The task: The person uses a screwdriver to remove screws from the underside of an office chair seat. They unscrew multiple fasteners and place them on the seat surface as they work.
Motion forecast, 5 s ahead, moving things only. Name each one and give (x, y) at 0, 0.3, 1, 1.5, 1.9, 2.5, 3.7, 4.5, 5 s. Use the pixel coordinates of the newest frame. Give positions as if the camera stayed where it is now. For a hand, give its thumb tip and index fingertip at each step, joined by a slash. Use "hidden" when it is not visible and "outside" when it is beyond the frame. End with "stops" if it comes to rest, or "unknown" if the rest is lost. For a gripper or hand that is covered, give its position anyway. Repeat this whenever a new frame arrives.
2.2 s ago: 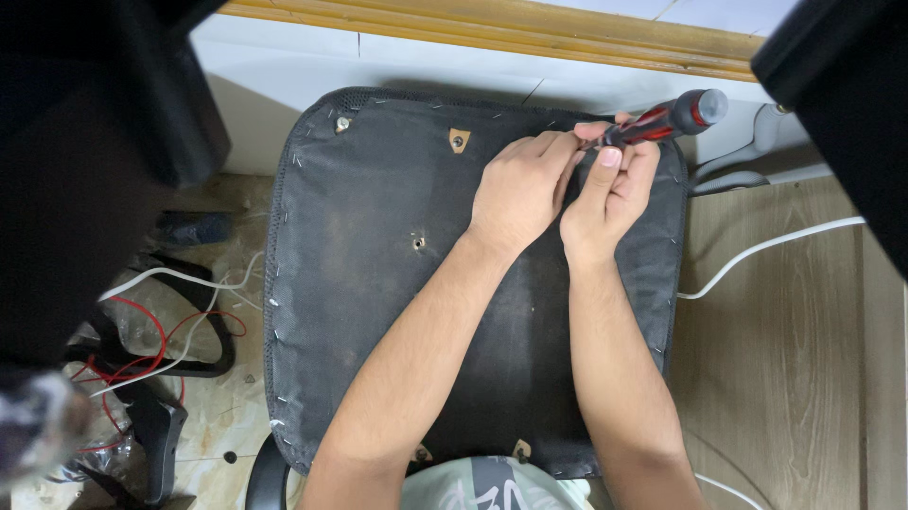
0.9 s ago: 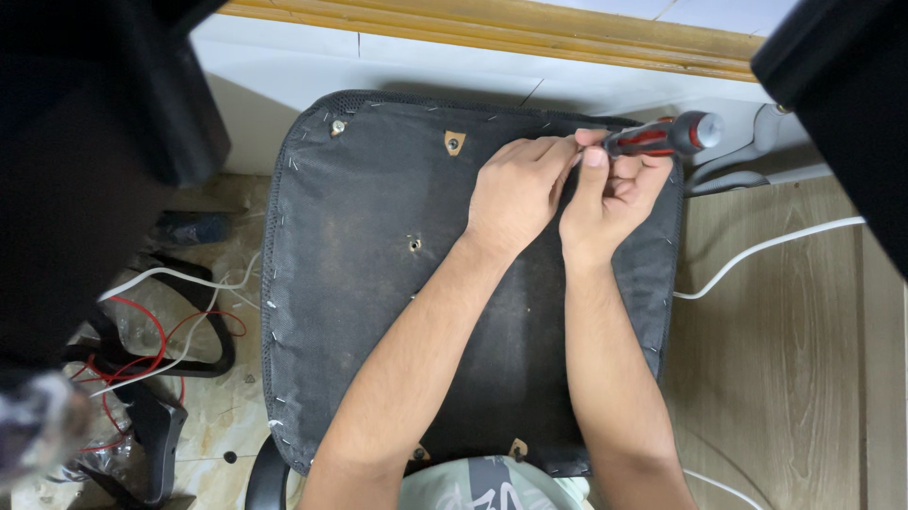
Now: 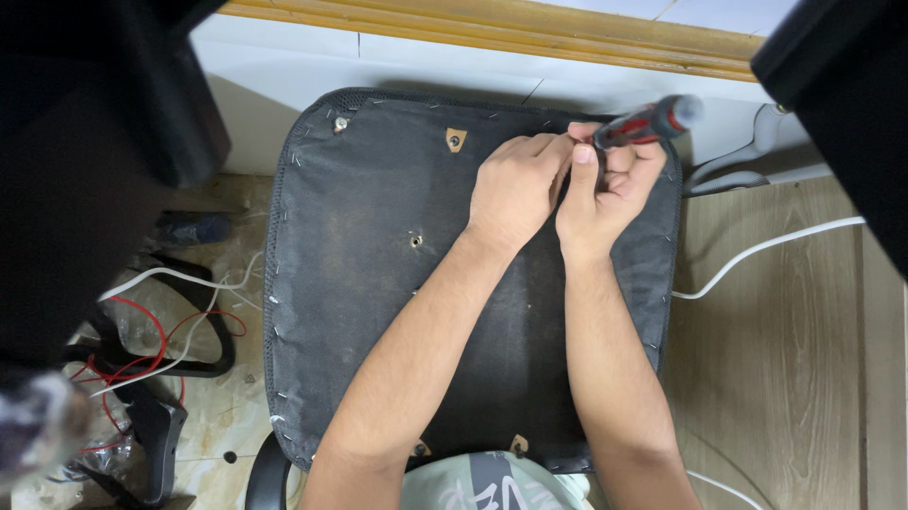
red and black screwdriver: (638, 126) (630, 125) (651, 122) (651, 117) (632, 116) (647, 122) (606, 105) (633, 117) (621, 119)
left hand: (567, 156)/(567, 153) (573, 154)/(575, 141) (582, 152)/(582, 143) (584, 150)/(582, 139) (582, 148)/(581, 138) (585, 150)/(578, 144) (585, 142)/(569, 137) (587, 146)/(593, 120) (590, 143)/(577, 136)
right hand: (585, 148)/(620, 131) (597, 148)/(607, 116) (621, 145)/(619, 107) (616, 143)/(614, 108) (595, 143)/(611, 121) (596, 142)/(616, 119) (609, 144)/(601, 129) (575, 144)/(578, 143) (570, 146)/(578, 147)

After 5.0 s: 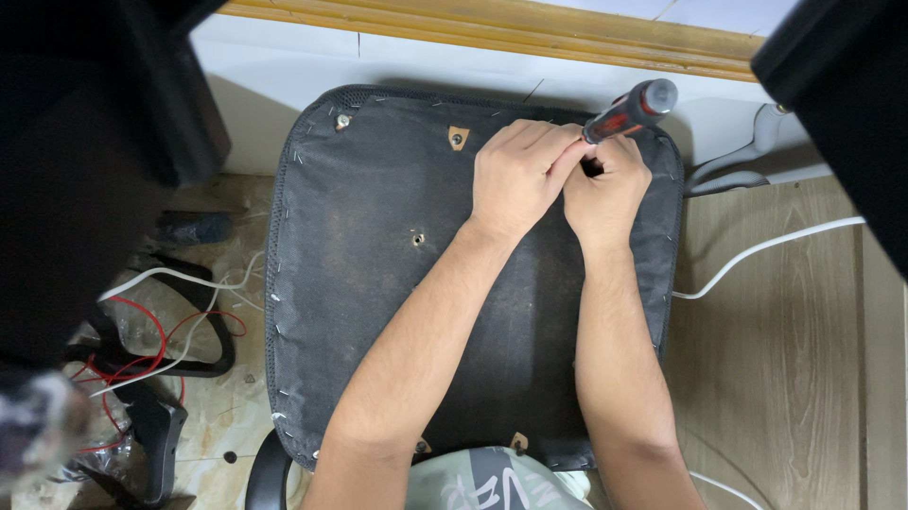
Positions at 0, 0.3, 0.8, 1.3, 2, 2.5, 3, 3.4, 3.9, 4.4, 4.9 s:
red and black screwdriver: (621, 116) (634, 111) (624, 113) (633, 122) (643, 116) (645, 113) (664, 102) (678, 112) (712, 138) (707, 135) (713, 118)
left hand: (590, 141)/(577, 134) (588, 142)/(587, 134) (583, 145)/(587, 130) (591, 144)/(580, 130) (589, 143)/(586, 132) (585, 142)/(586, 131) (563, 147)/(585, 120) (558, 156)/(570, 129) (553, 158)/(572, 124) (557, 153)/(563, 135) (555, 155)/(556, 146)
right hand: (570, 144)/(579, 145) (572, 147)/(578, 152) (568, 137)/(582, 158) (574, 138)/(586, 140) (581, 139)/(583, 138) (580, 140)/(587, 143) (577, 144)/(579, 133) (586, 135)/(591, 123) (613, 134)/(617, 118) stops

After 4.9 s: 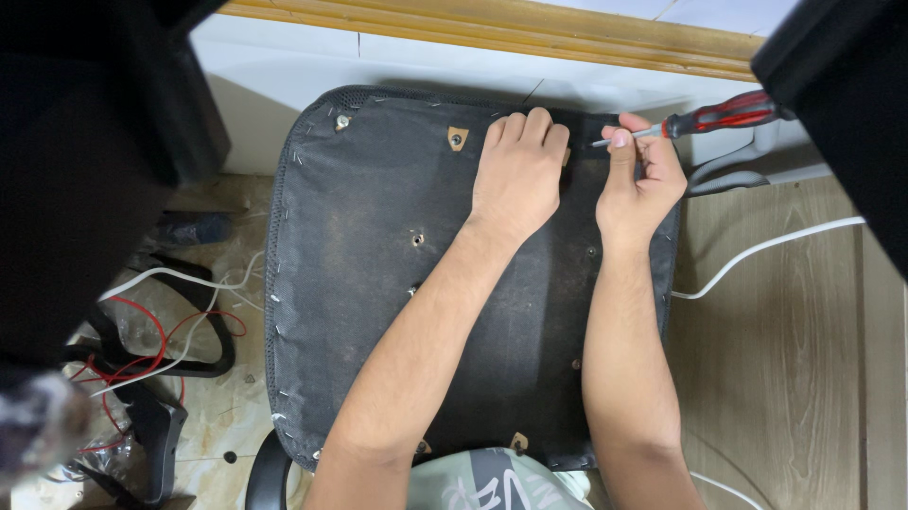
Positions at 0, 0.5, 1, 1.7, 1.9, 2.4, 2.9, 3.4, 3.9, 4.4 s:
red and black screwdriver: (717, 118) (713, 121) (741, 135) (601, 166) (558, 176) (538, 130) (509, 108) (510, 113) (516, 107) (516, 125)
left hand: (557, 154)/(558, 145) (566, 154)/(553, 145) (580, 149)/(558, 141) (442, 167)/(447, 132) (437, 167)/(446, 133) (444, 173)/(446, 136) (446, 173)/(447, 135) (497, 142)/(497, 89) (526, 130)/(491, 104) (509, 143)/(486, 113)
right hand: (621, 132)/(623, 123) (612, 135)/(618, 124) (635, 138)/(656, 132) (521, 157)/(516, 151) (493, 150)/(488, 139) (479, 130)/(474, 127) (466, 125)/(475, 116) (468, 134)/(478, 137) (467, 135)/(475, 134) (463, 147)/(467, 148)

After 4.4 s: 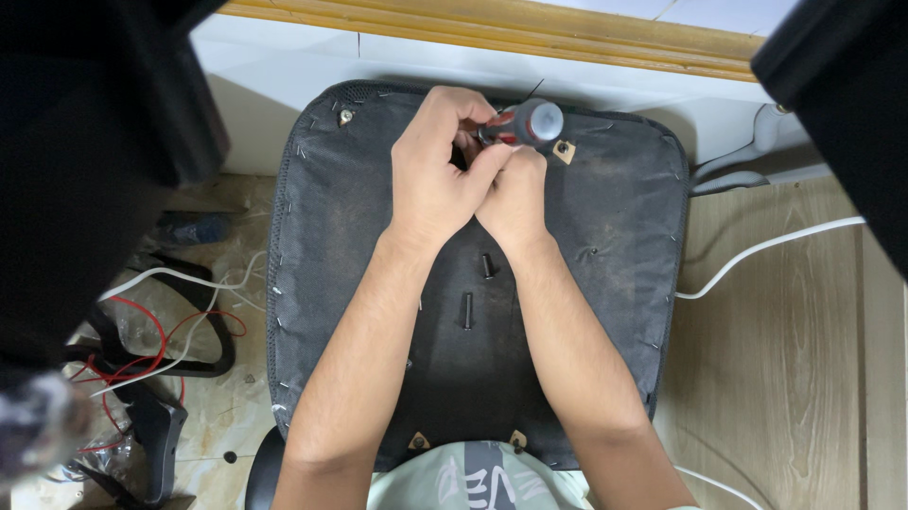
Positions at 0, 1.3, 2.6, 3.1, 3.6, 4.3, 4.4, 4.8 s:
red and black screwdriver: (516, 125) (515, 122) (520, 114) (511, 117) (492, 133) (524, 123) (527, 122) (518, 122)
left hand: (508, 143)/(486, 113) (497, 145)/(496, 106) (485, 130)/(476, 122) (481, 134)/(472, 126) (481, 140)/(476, 124) (487, 135)/(477, 123) (485, 140)/(485, 124) (475, 137)/(472, 127)
right hand: (465, 147)/(469, 148) (467, 138)/(477, 138) (495, 135)/(529, 90) (498, 144)/(545, 74) (469, 153)/(507, 102) (486, 135)/(519, 86) (490, 134)/(529, 74) (472, 134)/(487, 103)

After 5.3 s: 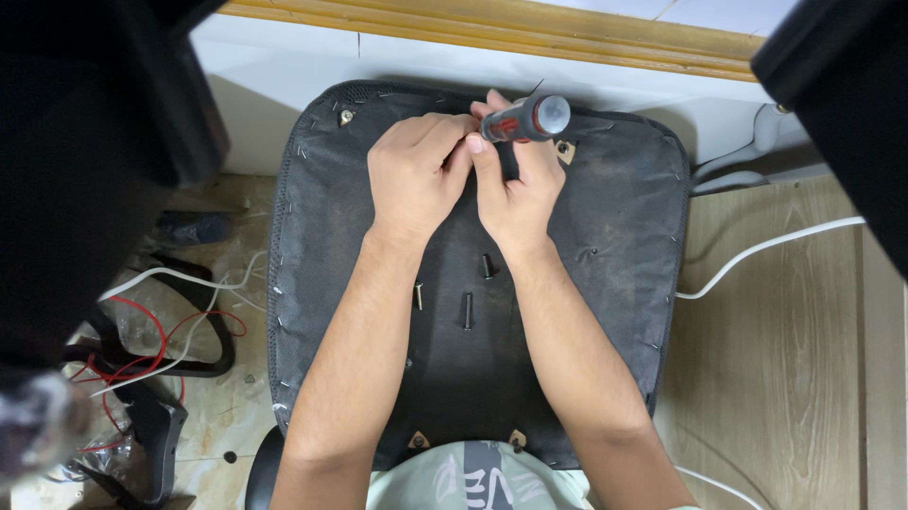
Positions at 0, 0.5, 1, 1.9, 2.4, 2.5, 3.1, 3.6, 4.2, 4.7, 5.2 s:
red and black screwdriver: (519, 122) (504, 124) (511, 126) (505, 136) (512, 140) (524, 133) (524, 129) (526, 126) (521, 128) (524, 121) (514, 129)
right hand: (475, 133)/(490, 100) (466, 136)/(479, 124) (468, 136)/(480, 117) (467, 138)/(473, 123) (463, 139)/(466, 111) stops

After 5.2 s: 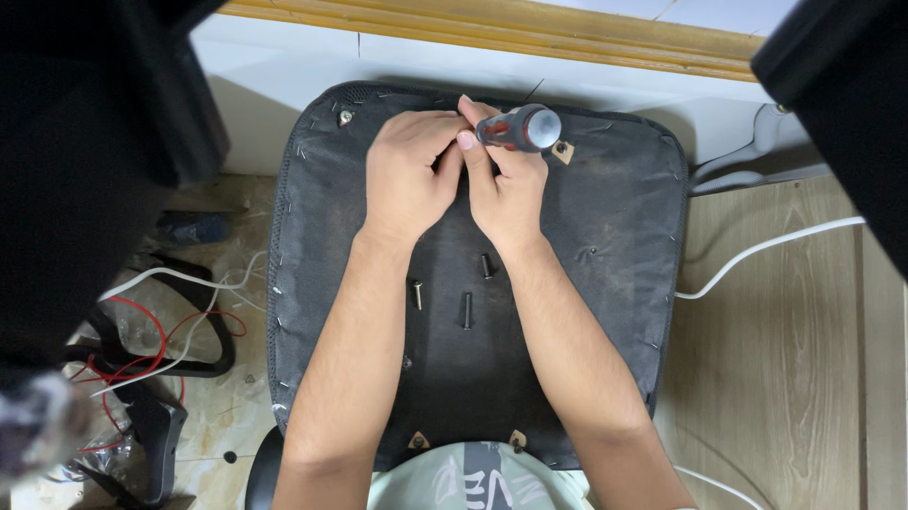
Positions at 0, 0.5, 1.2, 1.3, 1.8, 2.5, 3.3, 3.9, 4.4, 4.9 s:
red and black screwdriver: (512, 129) (514, 119) (507, 128) (513, 127) (504, 122) (493, 124) (509, 127) (520, 121) (531, 110) (536, 129)

